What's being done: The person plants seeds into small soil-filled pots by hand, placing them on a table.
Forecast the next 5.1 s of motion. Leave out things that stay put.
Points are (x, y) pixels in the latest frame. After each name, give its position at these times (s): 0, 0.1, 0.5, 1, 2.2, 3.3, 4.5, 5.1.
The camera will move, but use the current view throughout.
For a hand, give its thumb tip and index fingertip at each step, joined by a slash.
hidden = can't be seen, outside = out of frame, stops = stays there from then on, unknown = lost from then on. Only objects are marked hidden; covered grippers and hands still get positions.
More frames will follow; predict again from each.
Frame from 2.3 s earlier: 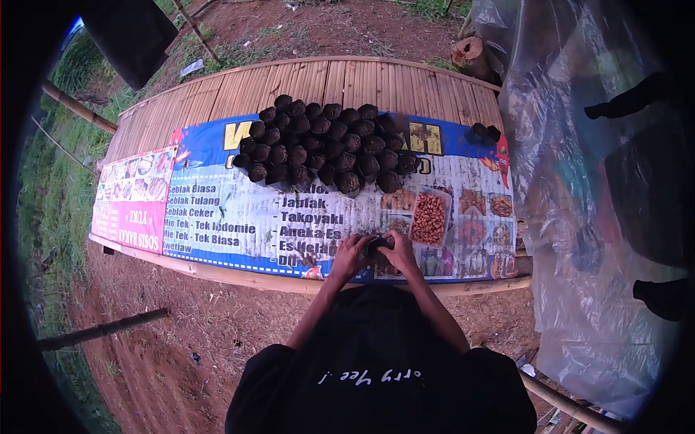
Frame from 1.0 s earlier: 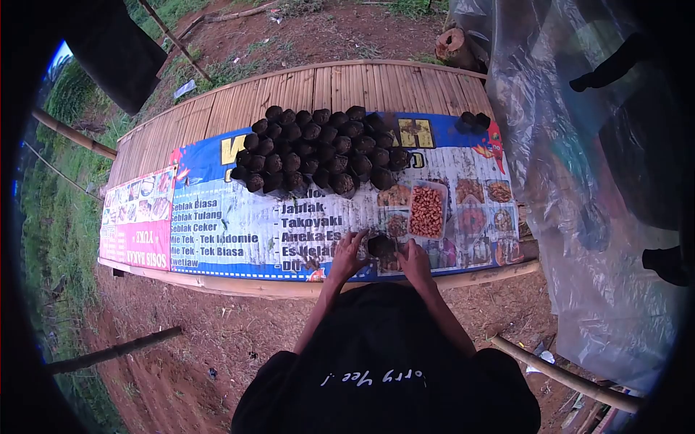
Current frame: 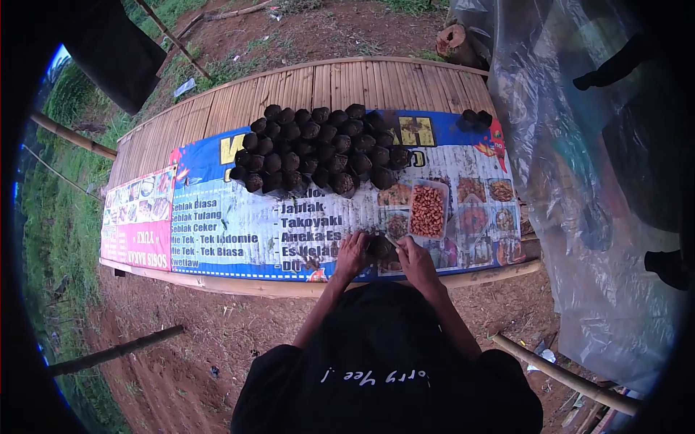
right hand: (399, 249)/(402, 246) (393, 252)/(396, 246) (388, 246)/(394, 241) (387, 246)/(391, 243) (384, 247)/(387, 244) (388, 254)/(392, 251) (385, 255)/(382, 251) (385, 260)/(386, 257)

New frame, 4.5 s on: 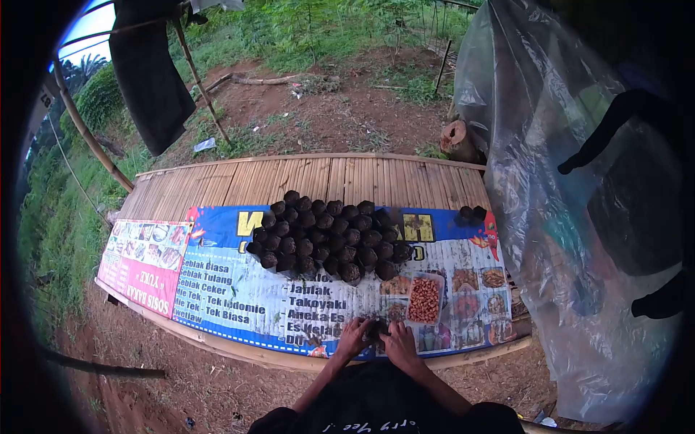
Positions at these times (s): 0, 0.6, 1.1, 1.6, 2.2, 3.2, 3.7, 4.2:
left hand: (372, 340)/(373, 320) (372, 339)/(373, 321) (362, 333)/(365, 320) (372, 329)/(365, 332) (367, 322)/(364, 321) (371, 328)/(363, 328) (373, 322)/(369, 320) (368, 323)/(365, 323)
right hand: (384, 337)/(382, 334) (384, 341)/(384, 339) (389, 339)/(385, 332) (387, 330)/(393, 330) (387, 323)/(390, 325) (392, 326)/(397, 331) stops

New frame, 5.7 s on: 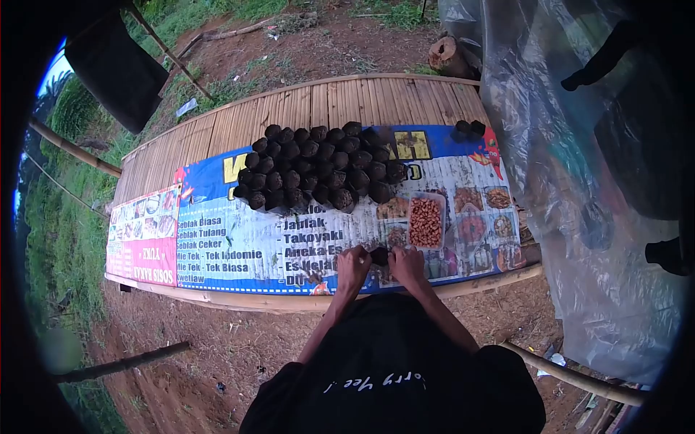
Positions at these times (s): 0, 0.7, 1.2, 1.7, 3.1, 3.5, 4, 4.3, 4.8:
right hand: (389, 254)/(395, 254) (385, 263)/(391, 267) (391, 251)/(396, 254) (388, 254)/(394, 256) (392, 250)/(398, 253) (382, 255)/(390, 261) (386, 250)/(392, 251) (387, 251)/(394, 252) (382, 261)/(389, 268)

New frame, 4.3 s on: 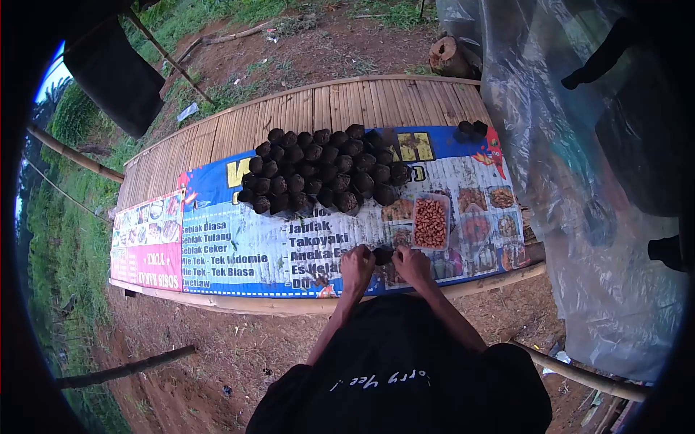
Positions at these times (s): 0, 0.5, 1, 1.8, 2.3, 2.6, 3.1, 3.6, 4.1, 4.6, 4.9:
right hand: (393, 253)/(399, 254) (387, 262)/(395, 270) (395, 253)/(400, 256) (389, 260)/(394, 268) (393, 257)/(398, 260) (394, 256)/(397, 257) (394, 254)/(399, 255) (397, 252)/(402, 255) (391, 260)/(395, 265) (392, 250)/(396, 257) (392, 253)/(397, 266)

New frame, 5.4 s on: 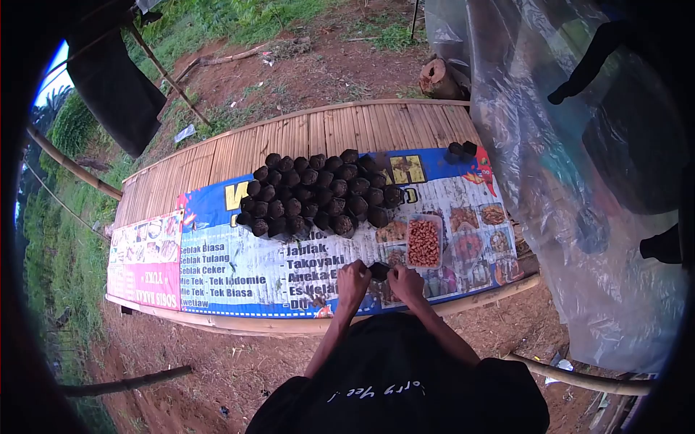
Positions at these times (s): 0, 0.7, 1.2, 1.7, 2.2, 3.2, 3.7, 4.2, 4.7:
right hand: (388, 270)/(394, 273) (383, 278)/(389, 286) (389, 273)/(393, 276) (385, 280)/(390, 289) (390, 271)/(395, 275) stops

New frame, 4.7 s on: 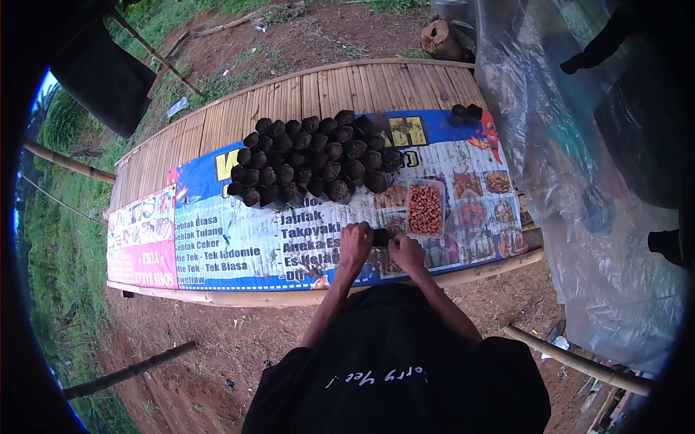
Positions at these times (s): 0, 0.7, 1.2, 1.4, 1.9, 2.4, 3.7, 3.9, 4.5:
left hand: (371, 231)/(367, 230) (369, 234)/(364, 229) (385, 243)/(374, 238) (377, 240)/(374, 239) (372, 240)/(369, 239) (375, 248)/(368, 234) (371, 240)/(369, 242) (370, 239)/(369, 240) (368, 251)/(377, 244)

